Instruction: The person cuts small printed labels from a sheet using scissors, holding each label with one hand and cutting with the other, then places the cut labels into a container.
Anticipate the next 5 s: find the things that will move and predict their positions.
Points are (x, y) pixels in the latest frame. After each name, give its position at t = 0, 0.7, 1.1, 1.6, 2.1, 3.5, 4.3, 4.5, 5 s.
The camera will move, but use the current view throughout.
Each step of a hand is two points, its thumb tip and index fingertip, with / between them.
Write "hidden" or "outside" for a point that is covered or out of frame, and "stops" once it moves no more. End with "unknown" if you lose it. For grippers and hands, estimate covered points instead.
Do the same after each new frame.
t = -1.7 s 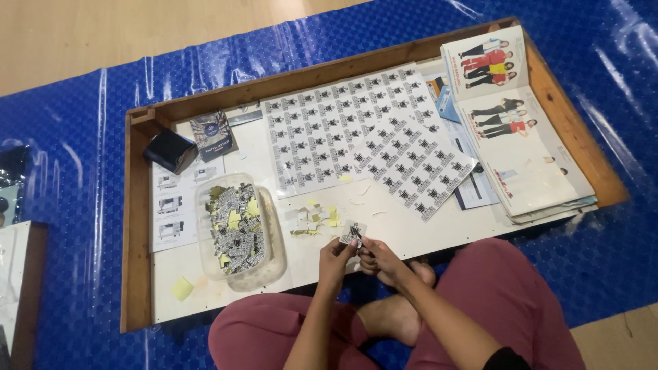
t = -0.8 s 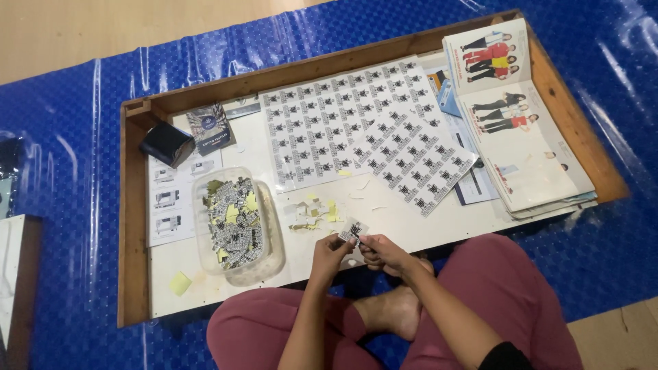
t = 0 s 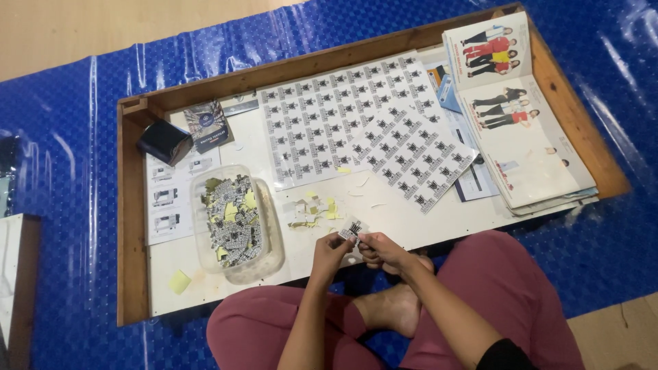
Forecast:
right hand: (357, 233)/(367, 246) (358, 233)/(366, 245) (357, 232)/(367, 246) (361, 232)/(366, 247) (368, 231)/(365, 249) (363, 233)/(364, 247) (364, 233)/(359, 244) (363, 233)/(356, 244) (363, 232)/(353, 239)

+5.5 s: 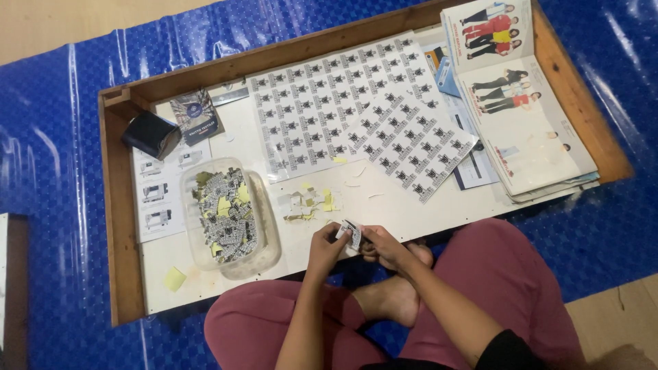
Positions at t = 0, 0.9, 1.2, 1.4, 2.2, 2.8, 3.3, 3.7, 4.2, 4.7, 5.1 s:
small printed label piece: (350, 234) (348, 233) (349, 233) (349, 233) (345, 235) (343, 235) (343, 232) (342, 237) (345, 240) (352, 232) (336, 228)
small black snip scissors: (360, 235) (358, 233) (358, 233) (358, 233) (353, 232) (351, 231) (365, 222) (359, 232) (373, 220) (377, 221) (365, 236)
left hand: (350, 232)/(348, 234) (352, 227)/(351, 230) (352, 227)/(351, 232) (353, 228)/(352, 232) (349, 231)/(348, 236) (346, 230)/(345, 234) (345, 229)/(342, 231) (338, 224)/(337, 239) (343, 226)/(340, 234) (357, 229)/(354, 231) (340, 227)/(340, 227)
right hand: (359, 228)/(359, 240) (358, 226)/(354, 239) (357, 226)/(355, 238) (356, 226)/(355, 239) (352, 226)/(351, 239) (350, 226)/(350, 240) (354, 230)/(356, 232) (347, 237)/(348, 237) (366, 222)/(360, 226) (361, 224)/(362, 223) (366, 226)/(360, 245)

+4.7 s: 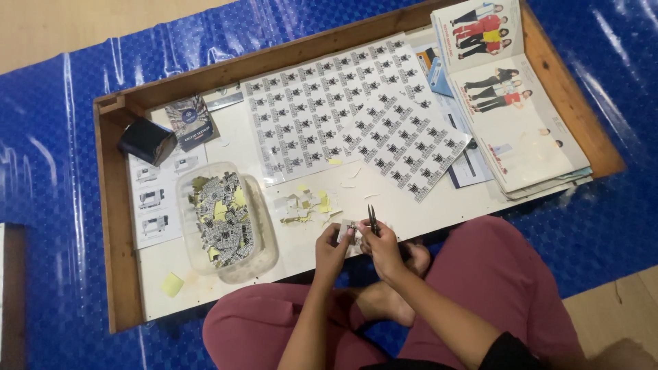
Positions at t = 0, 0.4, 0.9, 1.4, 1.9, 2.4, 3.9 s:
small printed label piece: (349, 232) (332, 229) (341, 254) (343, 252) (341, 250) (339, 246) (337, 233)
small black snip scissors: (373, 221) (362, 236) (362, 264) (361, 261) (360, 259) (359, 255) (353, 231)
left hand: (353, 229)/(351, 232) (336, 228)/(336, 228) (343, 255)/(337, 263) (345, 253)/(338, 261) (345, 251)/(340, 258) (341, 246)/(340, 255) (341, 228)/(342, 235)
right hand: (358, 225)/(358, 223) (362, 226)/(357, 246) (364, 267)/(391, 279) (362, 264)/(391, 274) (362, 261)/(387, 275) (360, 257)/(386, 271) (356, 226)/(356, 243)

